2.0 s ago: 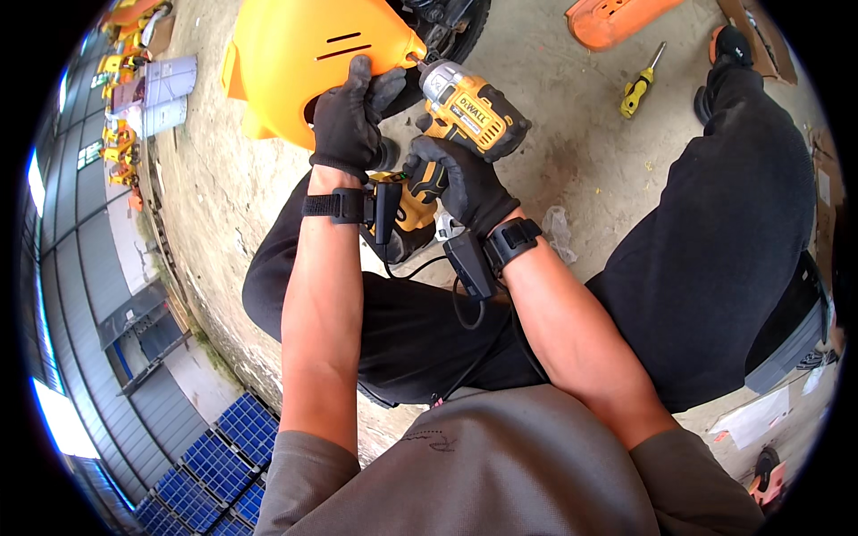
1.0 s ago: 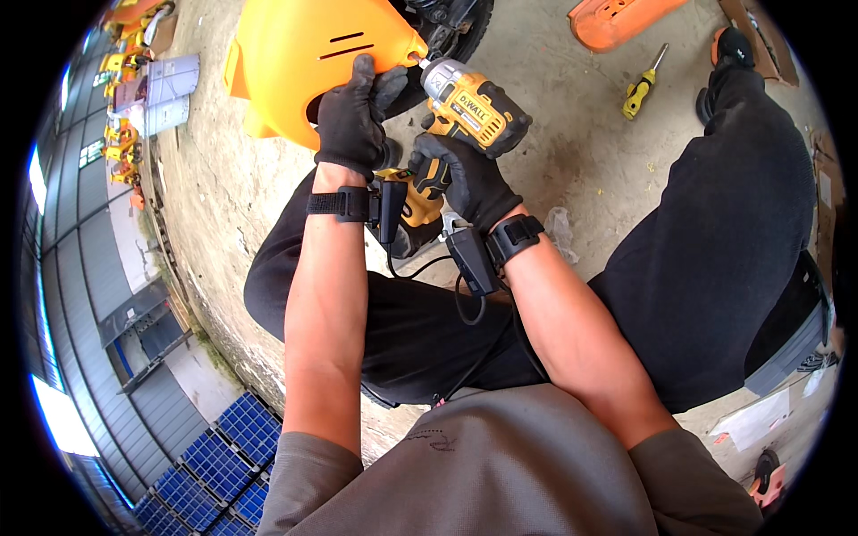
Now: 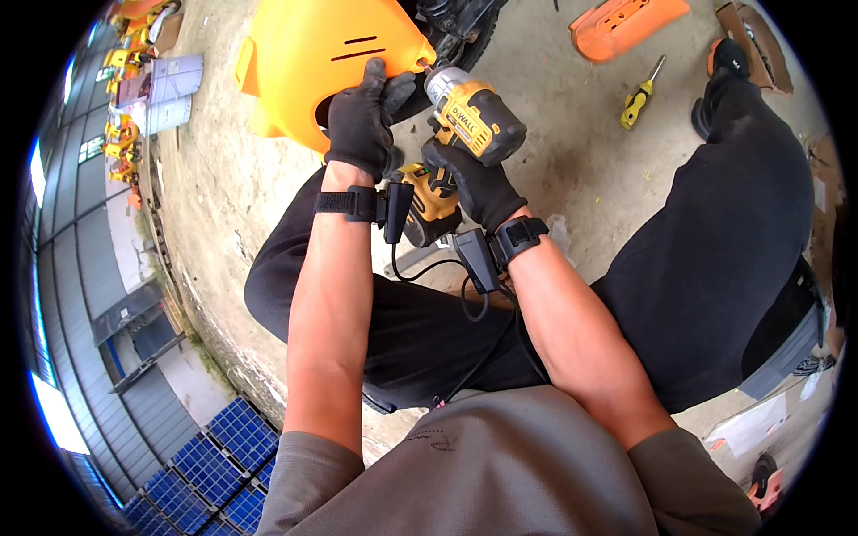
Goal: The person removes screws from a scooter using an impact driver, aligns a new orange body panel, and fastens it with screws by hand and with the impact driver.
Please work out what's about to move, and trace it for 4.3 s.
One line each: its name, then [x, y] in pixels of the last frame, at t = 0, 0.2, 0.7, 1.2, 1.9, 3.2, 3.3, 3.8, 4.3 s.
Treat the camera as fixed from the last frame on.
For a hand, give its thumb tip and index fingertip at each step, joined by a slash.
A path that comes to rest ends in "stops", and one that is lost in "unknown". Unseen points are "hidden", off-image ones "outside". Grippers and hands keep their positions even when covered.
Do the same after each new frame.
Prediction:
yellow DeWalt impact driver: [466, 127] [476, 140] [568, 139] [606, 150] [584, 198] [646, 186] [666, 183] [665, 178] [651, 179]
left hand: [375, 64]/[389, 64] [385, 66]/[393, 63] [340, 62]/[364, 63] [402, 60]/[398, 69] [610, 195]/[590, 197] [422, 63]/[420, 63] [452, 64]/[448, 61] [327, 69]/[342, 60] [324, 75]/[338, 65]
right hand: [432, 150]/[433, 139] [448, 160]/[455, 147] [563, 136]/[568, 139] [595, 154]/[603, 149] [605, 184]/[608, 157] [663, 189]/[684, 139] [683, 191]/[701, 145] [682, 164]/[699, 135] [674, 136]/[688, 107]

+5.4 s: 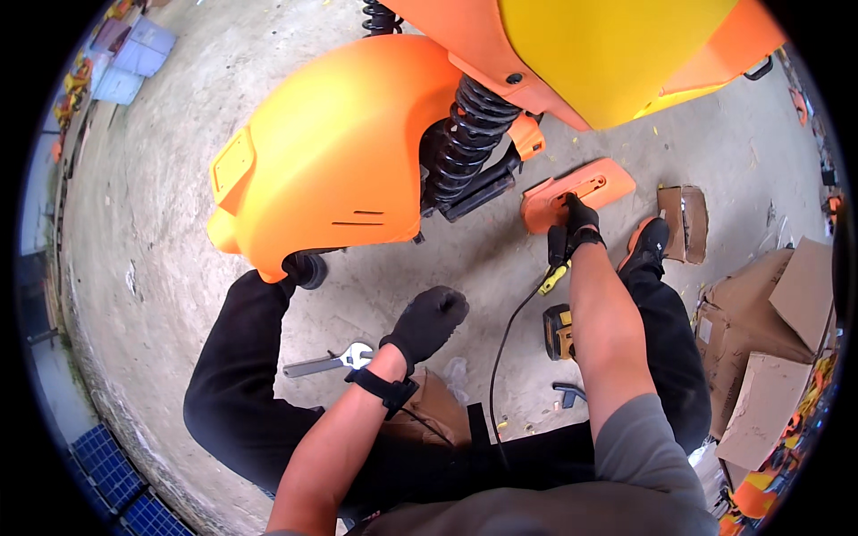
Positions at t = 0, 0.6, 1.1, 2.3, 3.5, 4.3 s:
long orange plastic side panel: [578, 193] [530, 225] [520, 236] [493, 188] [500, 184] [492, 187]
left hand: [462, 305]/[460, 305] [462, 278]/[439, 259] [435, 270]/[434, 255] [409, 232]/[409, 231] [408, 227]/[400, 234] [405, 228]/[397, 245]
right hand: [566, 191]/[563, 199] [541, 240]/[534, 238] [508, 264]/[500, 242] [480, 208]/[484, 181] [461, 204]/[477, 171] [530, 147]/[547, 133]

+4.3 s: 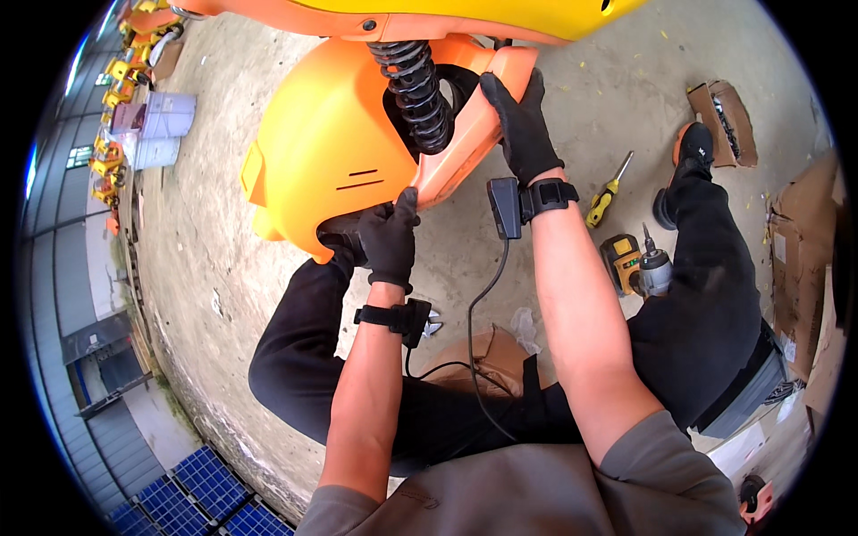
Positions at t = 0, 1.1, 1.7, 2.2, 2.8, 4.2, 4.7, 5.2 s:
long orange plastic side panel: [475, 129] [482, 121] [477, 117] [474, 101] [470, 107] [481, 146] [471, 133] [474, 122]
left hand: [410, 189]/[412, 207] [411, 190]/[405, 195] [431, 222]/[422, 204] [422, 218]/[429, 170] [429, 212]/[433, 167] [458, 166]/[474, 135] [432, 165]/[454, 141] [431, 167]/[459, 143]
right hand: [490, 80]/[517, 64] [441, 158]/[481, 124] [430, 152]/[479, 132] [416, 150]/[475, 139] [440, 142]/[475, 124] [484, 193]/[484, 191] [379, 245]/[380, 240] [400, 237]/[402, 235]

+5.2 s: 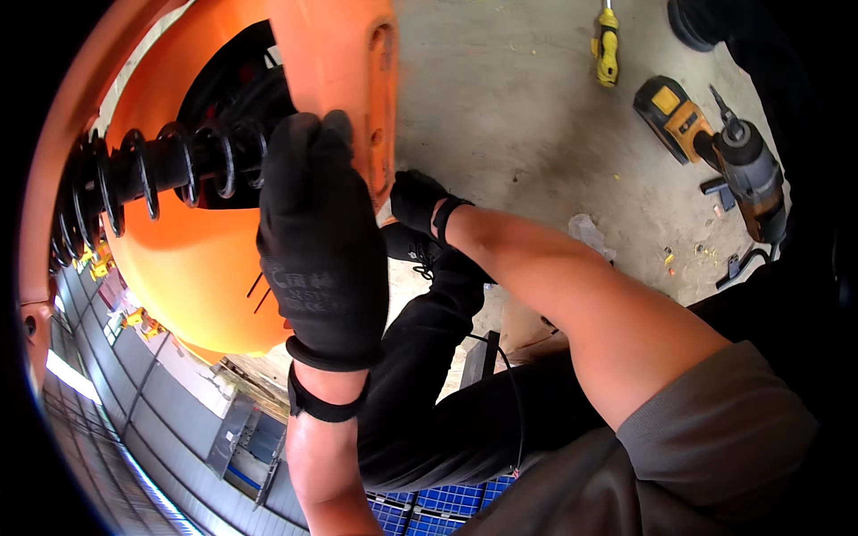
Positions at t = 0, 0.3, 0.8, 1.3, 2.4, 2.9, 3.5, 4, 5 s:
yellow DeWalt impact driver: [724, 150] [724, 150] [724, 150] [724, 150] [724, 150] [724, 150] [724, 150] [739, 156] [593, 273]
long orange plastic side panel: [343, 74] [350, 61] [342, 32] [340, 26] [336, 37] [341, 40] [344, 33] [349, 45] [351, 38]
left hand: [336, 184]/[344, 123] [355, 175]/[343, 113] [359, 169]/[335, 113] [357, 176]/[331, 115] [355, 178]/[331, 116] [362, 172]/[340, 110] [357, 163]/[338, 105] [354, 150]/[342, 94] [356, 158]/[344, 100]
right hand: [400, 206]/[402, 201] [449, 156]/[448, 156] [406, 138]/[394, 125] [379, 138]/[375, 129] [381, 135]/[381, 129] [377, 126]/[377, 129] [508, 159]/[515, 150] [676, 115]/[689, 96] [515, 205]/[497, 186]

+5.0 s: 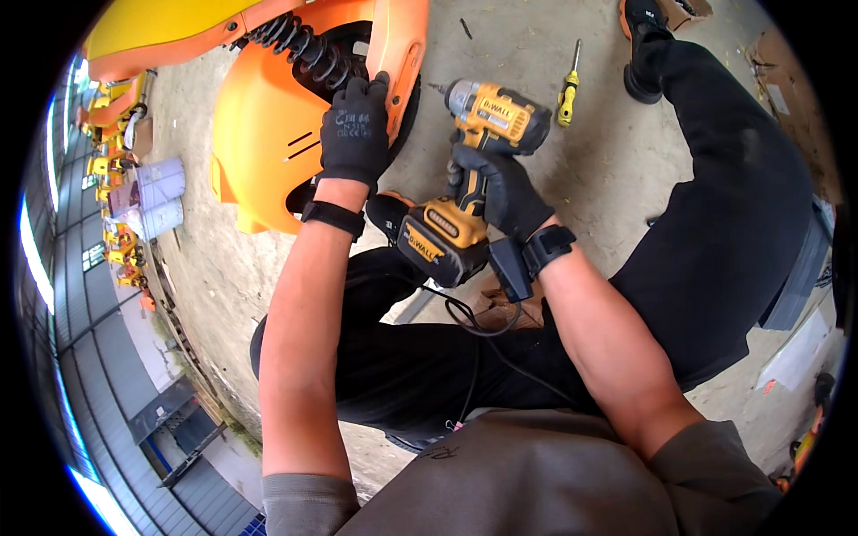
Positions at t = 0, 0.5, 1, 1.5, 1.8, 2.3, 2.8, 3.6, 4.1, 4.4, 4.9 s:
yellow DeWalt impact driver: [483, 141] [464, 150] [458, 149] [457, 149] [453, 153] [447, 152] [460, 147] [462, 144] stops
right hand: [461, 151]/[456, 147] [439, 165]/[428, 156] [435, 167]/[427, 157] [432, 167]/[426, 157] [429, 180]/[435, 162] [455, 170]/[450, 140] [448, 181]/[450, 149] [443, 176]/[451, 158] [442, 174]/[443, 157] stops

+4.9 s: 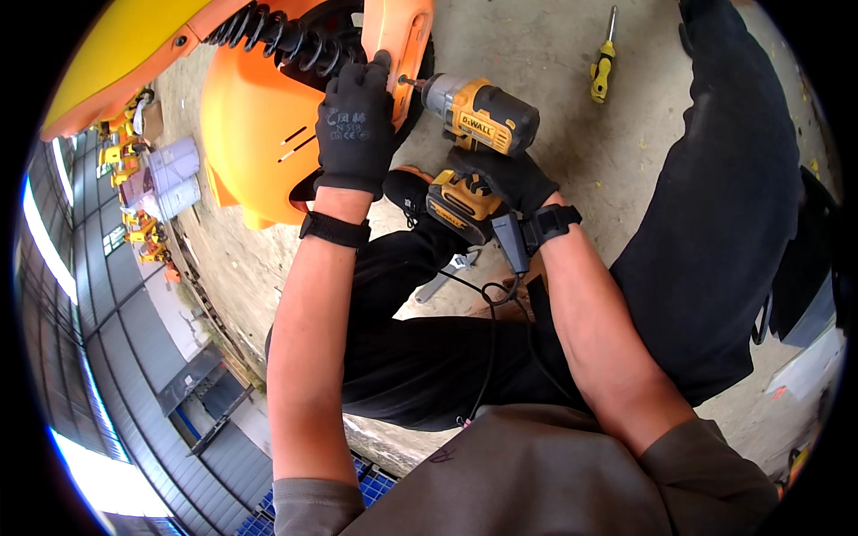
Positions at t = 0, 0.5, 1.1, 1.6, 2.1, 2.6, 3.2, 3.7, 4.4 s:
yellow DeWalt impact driver: [480, 129] [478, 129] [478, 126] [479, 123] [518, 99] [581, 90] [567, 137] [571, 133] [573, 147]
left hand: [386, 97]/[387, 56] [385, 97]/[387, 55] [385, 97]/[386, 54] [385, 96]/[387, 53] [385, 90]/[372, 57] [394, 62]/[365, 47] [390, 48]/[369, 44] [385, 56]/[371, 44] [421, 110]/[421, 110]
right hand: [454, 160]/[454, 144] [452, 160]/[450, 146] [457, 157]/[455, 141] [459, 160]/[457, 138] [507, 124]/[513, 101] [578, 111]/[577, 93] [556, 154]/[586, 134] [560, 159]/[593, 143] [671, 105]/[693, 85]

